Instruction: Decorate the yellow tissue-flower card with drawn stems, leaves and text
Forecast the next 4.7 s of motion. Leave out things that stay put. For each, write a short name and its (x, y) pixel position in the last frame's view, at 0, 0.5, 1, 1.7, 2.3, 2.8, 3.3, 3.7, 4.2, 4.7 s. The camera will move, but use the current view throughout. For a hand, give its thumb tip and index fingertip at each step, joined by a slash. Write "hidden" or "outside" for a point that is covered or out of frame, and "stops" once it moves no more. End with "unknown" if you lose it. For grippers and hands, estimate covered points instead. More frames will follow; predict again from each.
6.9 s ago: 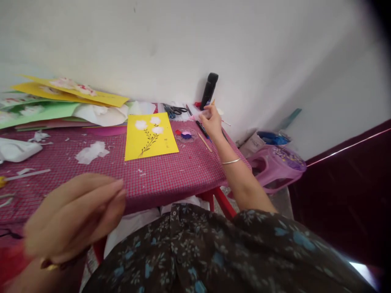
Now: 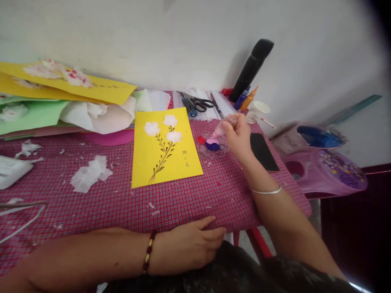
clear squeeze bottle with pink nozzle: hidden hidden (225, 123) (232, 129) (224, 124) (228, 127) (228, 124) (228, 122) (226, 123) (217, 133)
left hand: (212, 255)/(214, 251) (210, 256)/(209, 254) (212, 259)/(209, 256) (212, 258)/(209, 255) (211, 257)/(207, 257) (213, 258)/(208, 258) (212, 258)/(207, 257) (213, 257)/(208, 256) (214, 257)/(210, 256) (221, 163)/(225, 175)

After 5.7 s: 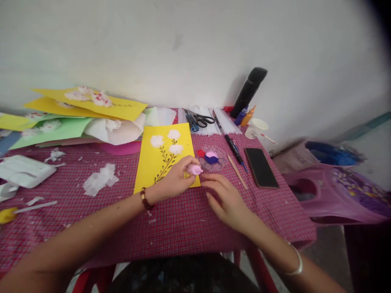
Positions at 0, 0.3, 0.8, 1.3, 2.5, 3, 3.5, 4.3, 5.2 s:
clear squeeze bottle with pink nozzle: (193, 169) (199, 174) (202, 167) (203, 171) (228, 154) (230, 134) (234, 151) (244, 167) (232, 183)
left hand: (194, 174)/(200, 169) (203, 179)/(208, 174) (214, 187)/(210, 179) (208, 160)/(210, 175) (221, 212)/(225, 208) (214, 267)/(216, 267) (213, 268)/(213, 268) (213, 266)/(212, 270) (213, 265)/(210, 270)
right hand: (210, 193)/(201, 186) (213, 193)/(204, 188) (215, 162)/(210, 162) (209, 155)/(210, 159) (242, 151)/(232, 157) (224, 141)/(228, 142) (251, 132)/(254, 144) (238, 174)/(245, 160) (234, 184)/(231, 183)

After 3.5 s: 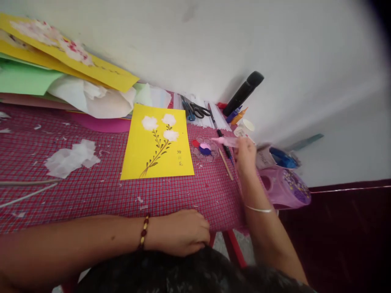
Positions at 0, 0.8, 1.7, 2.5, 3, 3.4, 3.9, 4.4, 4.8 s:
clear squeeze bottle with pink nozzle: (231, 142) (240, 157) (226, 171) (225, 133) (220, 134) (219, 134) (221, 132) (223, 129) (224, 129)
left hand: (202, 244)/(202, 244) (202, 243)/(201, 245) (203, 241)/(201, 246) (202, 246)/(197, 247) (201, 248)/(195, 245) (201, 248)/(194, 245) (201, 246)/(196, 244) (213, 140)/(215, 144) (214, 134)/(219, 134)
right hand: (252, 126)/(250, 138) (234, 163)/(241, 151) (228, 171)/(224, 171) (223, 135)/(227, 125) (219, 132)/(224, 130) (219, 130)/(224, 130) (221, 128)/(226, 130) stops

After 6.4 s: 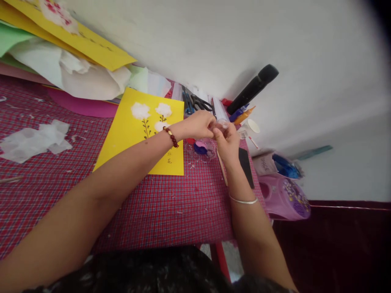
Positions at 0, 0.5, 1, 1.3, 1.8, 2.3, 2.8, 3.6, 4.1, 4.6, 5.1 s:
clear squeeze bottle with pink nozzle: (220, 128) (222, 129) (228, 136) (246, 127) (239, 125) (233, 130) (222, 132) (224, 128) stops
left hand: (212, 135)/(209, 134) (216, 130)/(216, 129) (213, 110)/(216, 108) (214, 112)/(217, 111) (214, 114)/(216, 114) (216, 116)/(218, 118) (216, 132)/(218, 129) (223, 128)/(222, 127) (226, 127)/(226, 126) (222, 129)/(224, 126) (221, 126)/(224, 125)
right hand: (214, 128)/(218, 130) (225, 124)/(226, 128) (236, 129)/(235, 129) (242, 128)/(240, 128) (242, 129)/(243, 128) (237, 129)/(241, 129) (218, 132)/(226, 128) (218, 133)/(221, 129) (219, 132)/(221, 131) (218, 130)/(221, 133) (214, 131)/(220, 130)

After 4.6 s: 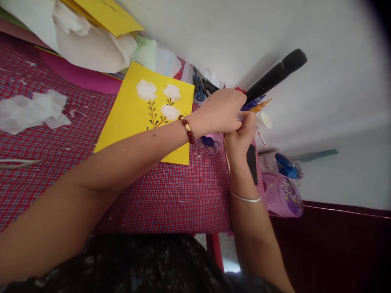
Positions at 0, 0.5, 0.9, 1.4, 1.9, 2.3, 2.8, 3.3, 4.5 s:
right hand: (232, 120)/(234, 122) (226, 121)/(233, 120) (224, 125)/(227, 122) (226, 122)/(227, 119) (228, 121)/(225, 121) (222, 120)/(222, 118) (222, 119)/(224, 121) (224, 118)/(225, 122) (220, 124)/(225, 126)

